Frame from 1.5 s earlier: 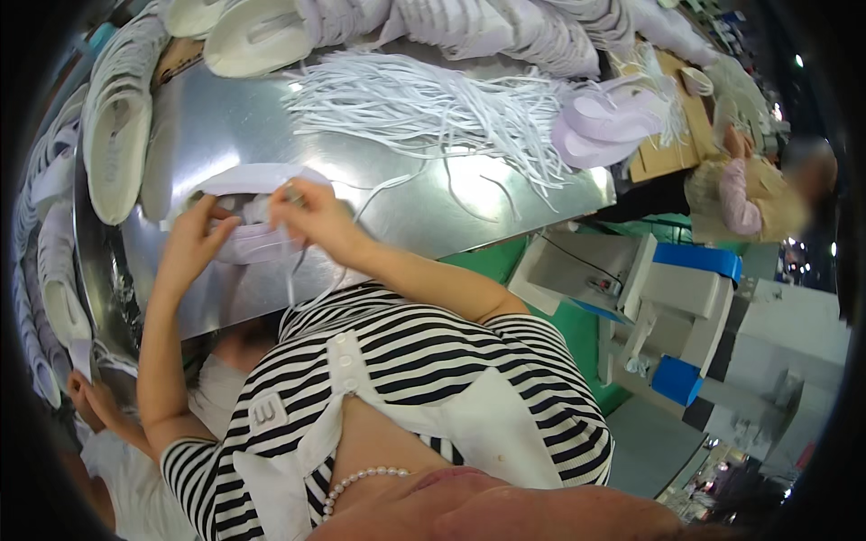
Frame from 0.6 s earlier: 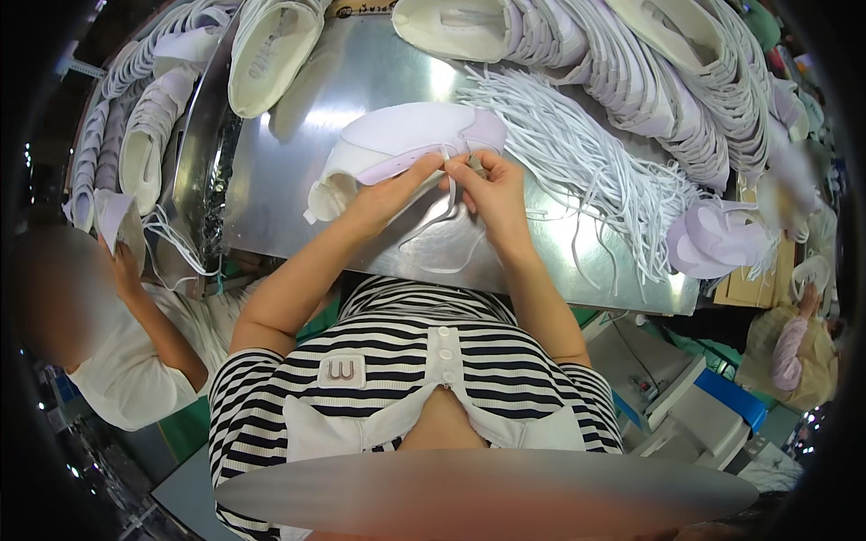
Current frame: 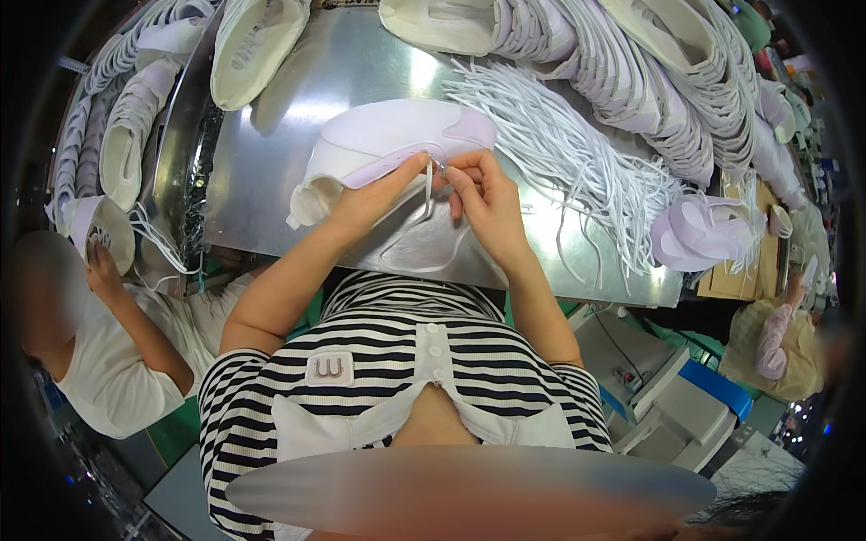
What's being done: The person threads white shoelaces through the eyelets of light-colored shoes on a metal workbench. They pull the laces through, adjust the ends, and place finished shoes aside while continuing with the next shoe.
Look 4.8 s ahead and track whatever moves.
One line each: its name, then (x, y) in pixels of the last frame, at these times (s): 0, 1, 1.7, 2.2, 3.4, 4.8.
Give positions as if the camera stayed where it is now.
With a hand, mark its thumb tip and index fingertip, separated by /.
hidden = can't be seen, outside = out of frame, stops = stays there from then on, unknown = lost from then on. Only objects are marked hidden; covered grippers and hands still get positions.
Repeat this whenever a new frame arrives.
lavender and white shoe upper: (392, 149) (382, 148) (375, 140) (336, 60) (399, 154) (395, 167)
white shoelace: (426, 210) (412, 224) (412, 200) (402, 146) (442, 179) (428, 150)
small lacing awl: (449, 170) (487, 139) (457, 169) (453, 244) (469, 143) hidden
left hand: (418, 157)/(429, 163) (405, 163)/(410, 160) (394, 162)/(389, 155) (361, 89)/(347, 78) (428, 172)/(413, 169) (413, 195)/(427, 176)
right hand: (449, 173)/(449, 169) (448, 150)/(467, 131) (425, 162)/(434, 169) (431, 255)/(437, 253) (451, 137)/(460, 126) (427, 196)/(434, 182)

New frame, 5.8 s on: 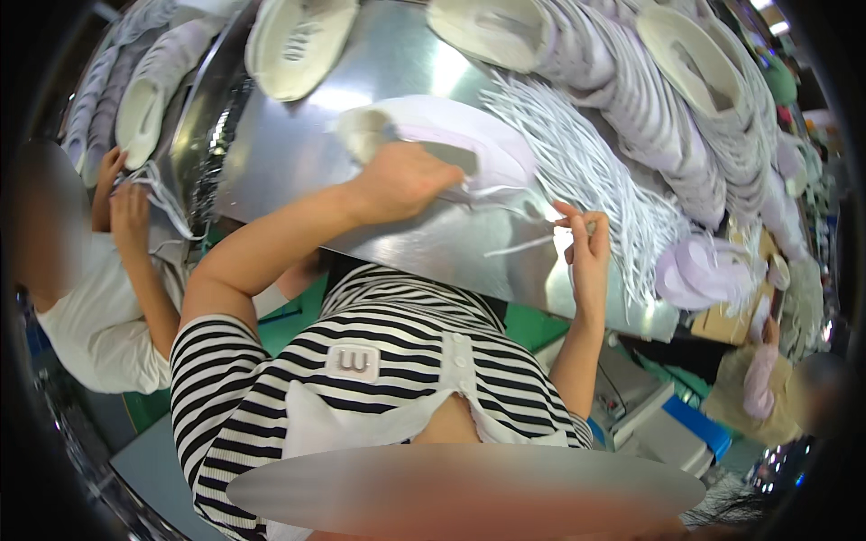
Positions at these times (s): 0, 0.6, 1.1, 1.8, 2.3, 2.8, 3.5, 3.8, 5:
lavender and white shoe upper: (440, 146) (449, 153) (463, 163) (457, 180) (461, 170) (486, 188) (497, 189) (462, 178) (464, 169)
white shoelace: (501, 200) (452, 221) (449, 218) (447, 224) (463, 210) (327, 95) (508, 223) (494, 201) (478, 210)
small lacing awl: (571, 227) (547, 199) (546, 192) (539, 191) (552, 205) (570, 214) (535, 202) (539, 198) (505, 204)
left hand: (442, 189)/(454, 180) (465, 193)/(458, 197) (452, 163)/(454, 162) (459, 172)/(459, 170) (369, 78)/(370, 72) (215, 34)/(209, 37) (510, 172)/(507, 164) (459, 162)/(445, 162) (474, 185)/(469, 178)
right hand: (574, 217)/(579, 225) (503, 195)/(538, 197) (514, 180)/(533, 196) (516, 186)/(526, 196) (522, 203)/(539, 200) (547, 217)/(557, 212) (514, 190)/(514, 185) (512, 185)/(509, 176) (498, 201)/(500, 197)

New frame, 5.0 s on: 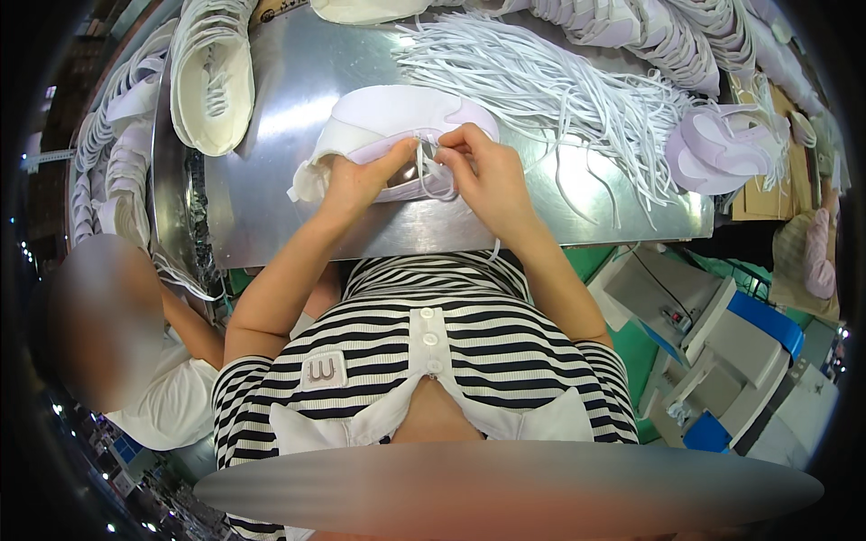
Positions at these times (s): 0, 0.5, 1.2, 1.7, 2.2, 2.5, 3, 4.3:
lavender and white shoe upper: (395, 135) (390, 142) (387, 161) (391, 158) (394, 151) (393, 150) (393, 149) (384, 164)
white shoelace: (428, 169) (424, 164) (300, 127) (430, 157) (426, 155) (419, 147) (409, 177) (418, 182)
small lacing awl: (453, 151) hidden hidden (453, 126) hidden hidden hidden hidden
left hand: (411, 146)/(408, 140) (403, 145)/(406, 161) (186, 153)/(192, 119) (403, 185)/(392, 174) (405, 182)/(391, 171) (411, 188)/(402, 177) (408, 201)/(397, 195) (393, 169)/(380, 152)
right hand: (444, 152)/(446, 146) (446, 131)/(448, 113) (437, 113)/(443, 97) (451, 130)/(453, 108) (435, 194)/(440, 171) (420, 179)/(431, 160) (414, 177)/(410, 167) (421, 167)/(426, 140)

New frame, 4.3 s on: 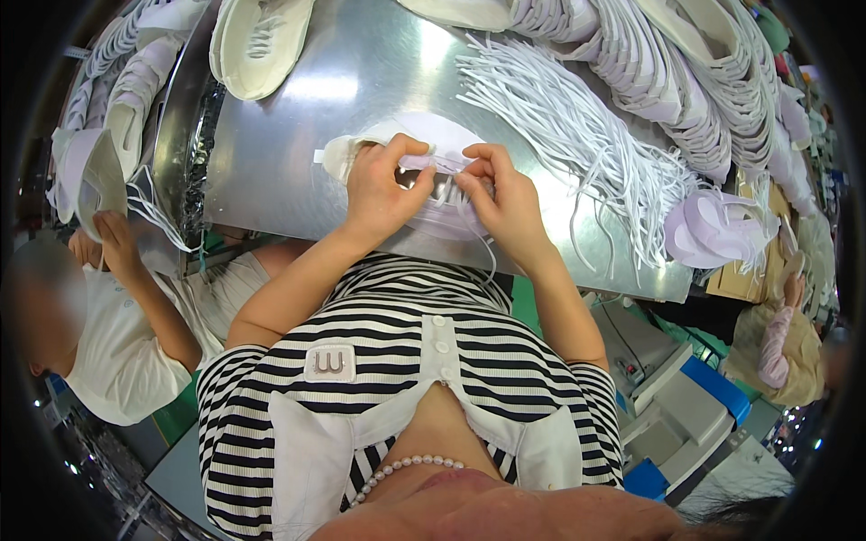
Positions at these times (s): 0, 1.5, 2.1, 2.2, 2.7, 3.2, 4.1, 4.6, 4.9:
lavender and white shoe upper: (422, 165) (431, 161) (435, 144) (435, 141) (440, 134) (457, 83) (443, 129) stops
white shoelace: (452, 192) (445, 181) (456, 151) (459, 151) (452, 172) (490, 122) (473, 142) (481, 152) (476, 152)
small lacing awl: hidden hidden hidden hidden (506, 218) (511, 157) (499, 147) (498, 188) (492, 181)
left hand: (427, 172)/(420, 152) (422, 165)/(424, 140) (427, 175)/(425, 143) (440, 184)/(437, 157) (450, 158)/(451, 144) (466, 154)/(476, 141) (451, 162)/(450, 142) (459, 159)/(448, 145) (460, 163)/(449, 150)
right hand: (460, 179)/(470, 155) (460, 169)/(468, 145) (468, 194)/(489, 173) (464, 191)/(481, 168) (475, 212)/(473, 202) (482, 152)/(485, 151) (484, 143)/(490, 136) (484, 185)/(498, 174) (478, 181)/(494, 173)

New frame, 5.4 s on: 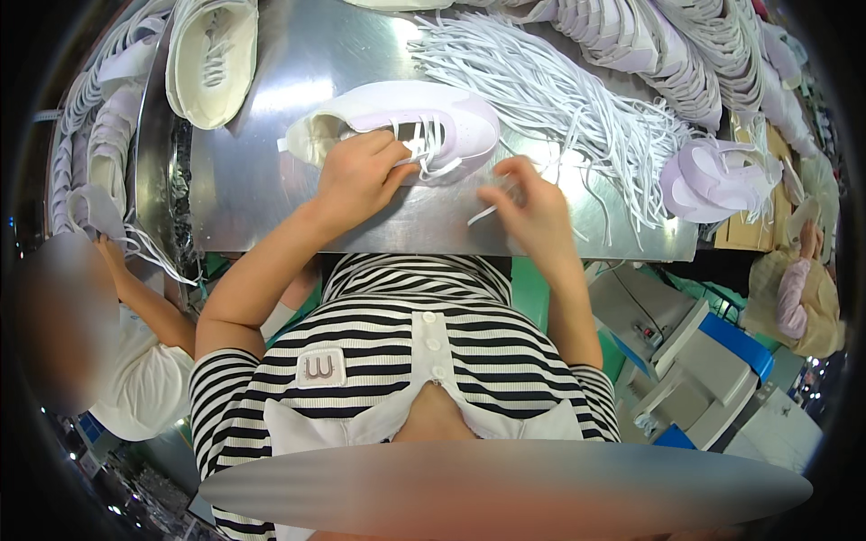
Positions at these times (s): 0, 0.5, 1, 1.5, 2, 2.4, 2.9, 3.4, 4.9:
lavender and white shoe upper: (398, 128) (400, 131) (406, 143) (407, 151) (399, 152) (395, 154) (395, 149) (390, 148) (408, 135)
white shoelace: (429, 149) (415, 167) (438, 154) (464, 133) (425, 180) (417, 169) (419, 169) (411, 171) (406, 150)
small lacing awl: (447, 148) (432, 137) (506, 116) (686, 6) (459, 156) (445, 123) (456, 147) hidden hidden
left hand: (412, 167)/(404, 160) (410, 175)/(405, 169) (416, 183)/(418, 161) (411, 189)/(409, 167) (402, 170)/(393, 109) (414, 145)/(391, 123) (411, 149)/(391, 127) (391, 154)/(387, 131) (395, 109)/(388, 91)
right hand: (484, 178)/(495, 161) (421, 149)/(420, 134) (476, 118)/(481, 104) outside (434, 178)/(434, 167) (421, 132)/(424, 125) (440, 151)/(449, 145) (409, 150)/(419, 135) (406, 223)/(387, 215)

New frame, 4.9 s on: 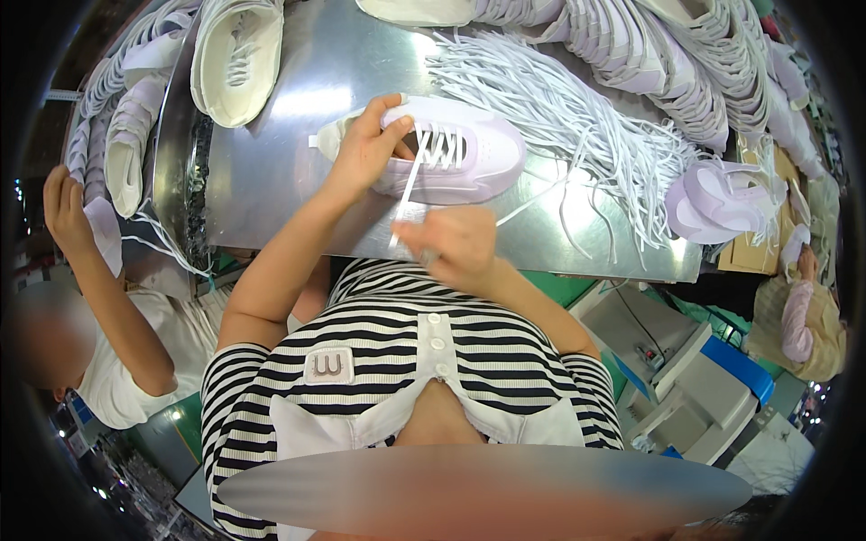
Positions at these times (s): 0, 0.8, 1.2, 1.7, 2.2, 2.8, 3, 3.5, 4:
lavender and white shoe upper: (422, 149) (412, 140) (407, 143) (406, 142) (408, 141) (403, 162) stops
white shoelace: (419, 162) (429, 145) (428, 142) (426, 140) (427, 141) (430, 160) (429, 157) stops
small lacing awl: hidden (458, 176) (458, 164) (451, 175) hidden hidden hidden (461, 135) (459, 136)
left hand: (411, 123)/(406, 105) (404, 167)/(400, 136) (402, 170)/(400, 150) (415, 166)/(402, 150) (416, 182)/(415, 166) (395, 201)/(367, 193) (388, 195)/(358, 185) (404, 166)/(396, 125) (405, 161)/(404, 122)
right hand: (415, 232)/(398, 224) (431, 175)/(434, 172) (430, 158)/(431, 161) (433, 181)/(444, 175) (419, 172)/(433, 174) (464, 127)/(468, 121) (460, 125)/(466, 122) (438, 137)/(442, 131) (431, 139)/(438, 133)

